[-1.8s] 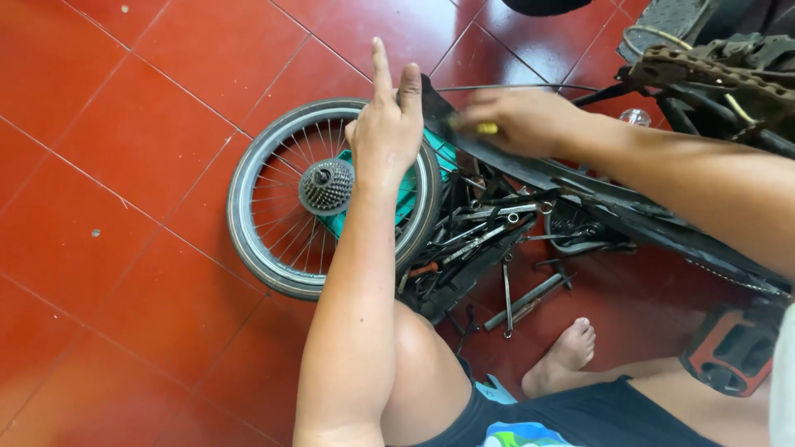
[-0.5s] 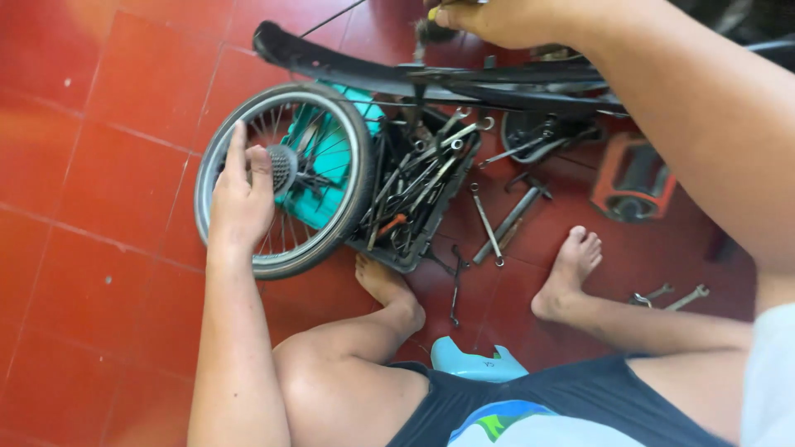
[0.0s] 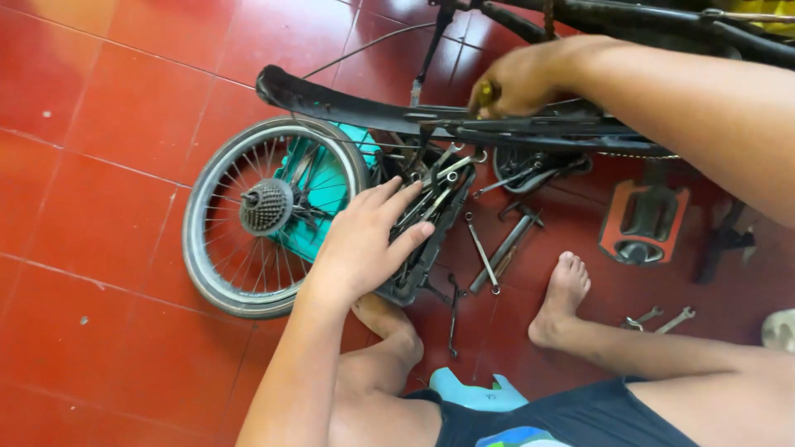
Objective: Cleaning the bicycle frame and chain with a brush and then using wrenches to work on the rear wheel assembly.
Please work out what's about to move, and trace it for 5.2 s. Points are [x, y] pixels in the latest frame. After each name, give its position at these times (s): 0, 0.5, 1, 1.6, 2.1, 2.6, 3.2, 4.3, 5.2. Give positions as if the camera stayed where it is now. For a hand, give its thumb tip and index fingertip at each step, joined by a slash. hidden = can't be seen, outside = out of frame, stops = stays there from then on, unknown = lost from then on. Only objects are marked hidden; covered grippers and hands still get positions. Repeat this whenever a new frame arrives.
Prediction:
yellow-handled brush: [486, 94] [458, 87] [460, 95] [463, 104] [444, 78] [464, 71] [594, 31] [581, 50] outside
left hand: [423, 227]/[411, 180] [412, 213]/[400, 168] [432, 159]/[421, 110] [445, 170]/[435, 116] [442, 175]/[435, 126] [441, 186]/[432, 132] [451, 197]/[440, 144] [445, 200]/[435, 150] [441, 197]/[434, 143]
right hand: [490, 111]/[475, 106] [465, 101]/[458, 104] [466, 100]/[456, 106] [474, 118]/[470, 121] [451, 92]/[451, 91] [465, 92]/[465, 89] [593, 63]/[582, 61] [588, 82]/[602, 91] [794, 144]/outside

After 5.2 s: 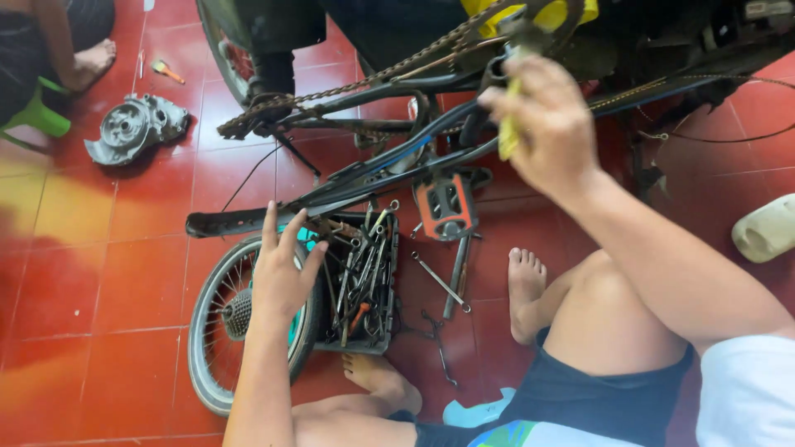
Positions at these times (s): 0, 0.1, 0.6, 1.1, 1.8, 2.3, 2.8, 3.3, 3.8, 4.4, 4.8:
yellow-handled brush: [513, 106] [491, 113] [544, 78] [572, 72] [455, 137] [448, 108] [410, 122] [450, 118] [519, 84] [598, 43] [656, 22]
left hand: [324, 248]/[303, 214] [322, 243]/[304, 213] [311, 237]/[301, 217] [318, 243]/[310, 223] [327, 242]/[320, 221] [310, 206]/[295, 189] [319, 198]/[306, 187] [313, 202]/[301, 188] stops
right hand: [504, 117]/[488, 98] [482, 131]/[468, 113] [528, 94]/[520, 79] [552, 78]/[548, 61] [448, 137]/[437, 129] [435, 121]/[421, 108] [406, 130]/[391, 121] [451, 126]/[438, 112] [503, 101]/[497, 83] [575, 50]/[579, 43] [637, 16]/[639, 10]

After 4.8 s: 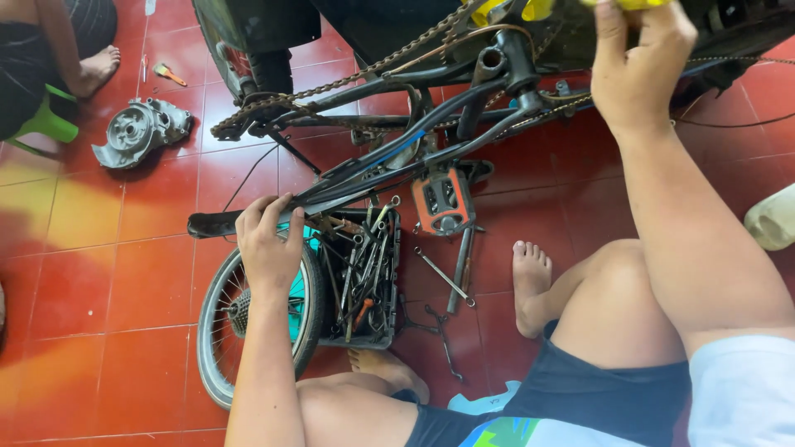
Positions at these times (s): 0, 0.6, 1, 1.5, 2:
yellow-handled brush: [627, 4] [535, 54] [529, 69] [631, 18] [593, 18]
right hand: outside [510, 57]/[516, 44] [522, 74]/[531, 57] [597, 20]/[609, 5] [568, 25]/[584, 3]

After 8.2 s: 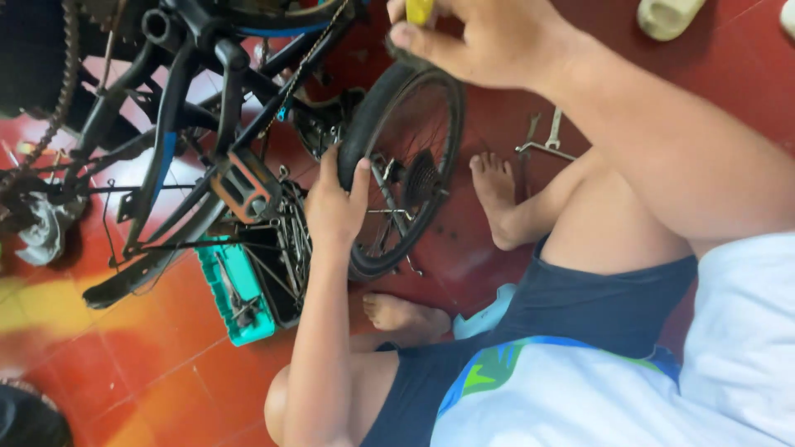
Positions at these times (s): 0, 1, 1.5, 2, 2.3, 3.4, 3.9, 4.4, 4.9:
yellow-handled brush: hidden [370, 256] [422, 127] [416, 147] [426, 144] [479, 105] [454, 130] [481, 133] [417, 248]
bicycle rear wheel with sprockets: [400, 171] [385, 174] [385, 175] [382, 168] [392, 167] [390, 167] [392, 167] [399, 174] [396, 185]
left hand: [363, 167]/[336, 148] [329, 173]/[317, 164] [329, 187]/[315, 173] [320, 196]/[304, 179] [324, 199]/[311, 179] [342, 196]/[327, 172] [335, 195]/[320, 173] [359, 203]/[340, 176] [359, 204]/[341, 180]

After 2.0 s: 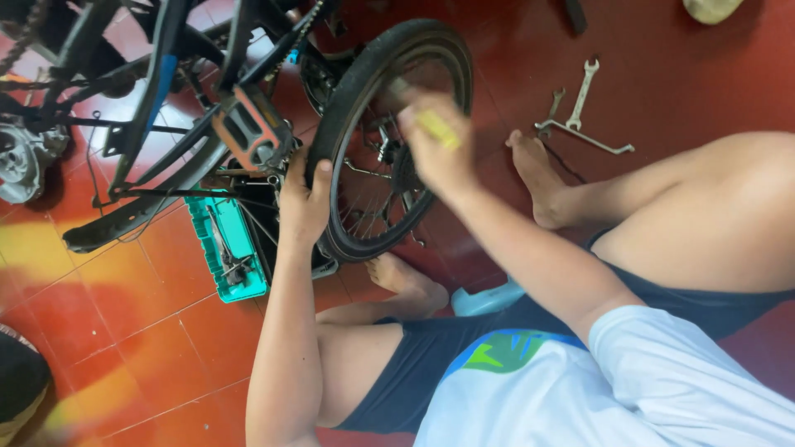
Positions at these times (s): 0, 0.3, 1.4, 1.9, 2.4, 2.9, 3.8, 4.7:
yellow-handled brush: [425, 118] [435, 116] [491, 81] [464, 106] [492, 114] [419, 233] [414, 233] [384, 278]
bicycle rear wheel with sprockets: [389, 143] [399, 142] [397, 141] [398, 141] [406, 147] [402, 158] [397, 147] [398, 153]
left hand: [324, 166]/[308, 149] [327, 170]/[316, 149] [346, 165]/[332, 142] [339, 165]/[325, 144] [363, 174]/[346, 147] [363, 175]/[346, 151] [353, 171]/[334, 147] [352, 161]/[324, 154]
right hand: [410, 123]/[410, 106] [421, 125]/[418, 113] [466, 82]/[473, 72] [440, 111]/[443, 100] [480, 102]/[480, 94] [414, 235]/[408, 230] [412, 239]/[404, 232] [391, 283]/[377, 276]

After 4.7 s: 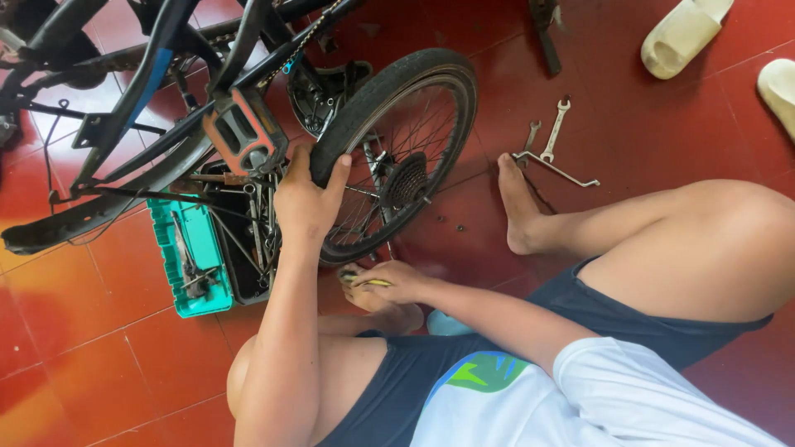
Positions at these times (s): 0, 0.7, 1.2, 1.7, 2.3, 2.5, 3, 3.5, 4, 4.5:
yellow-handled brush: [365, 281] [378, 270] [480, 144] [432, 140] [459, 175] [423, 224] [422, 224] [480, 178] [444, 172] [471, 178]
bicycle rear wheel with sprockets: [391, 156] [388, 157] [389, 156] [388, 156] [387, 157] [387, 157] [393, 163] [367, 169] [368, 174] [388, 180]
left hand: [346, 160]/[317, 151] [345, 156]/[316, 143] [344, 161]/[316, 149] [346, 160]/[318, 142] [356, 162]/[323, 142] [355, 163]/[323, 144] [359, 172]/[330, 147] [346, 169]/[322, 148] [371, 188]/[345, 147] [399, 219]/[382, 150]
right hand: [371, 286]/[358, 278] [374, 273]/[368, 266] [472, 134]/[472, 130] [410, 143]/[409, 134] [444, 166]/[453, 159] [411, 225]/[415, 217] [416, 225]/[419, 221] [478, 189]/[488, 168] [447, 183]/[453, 172] [481, 179]/[476, 174]

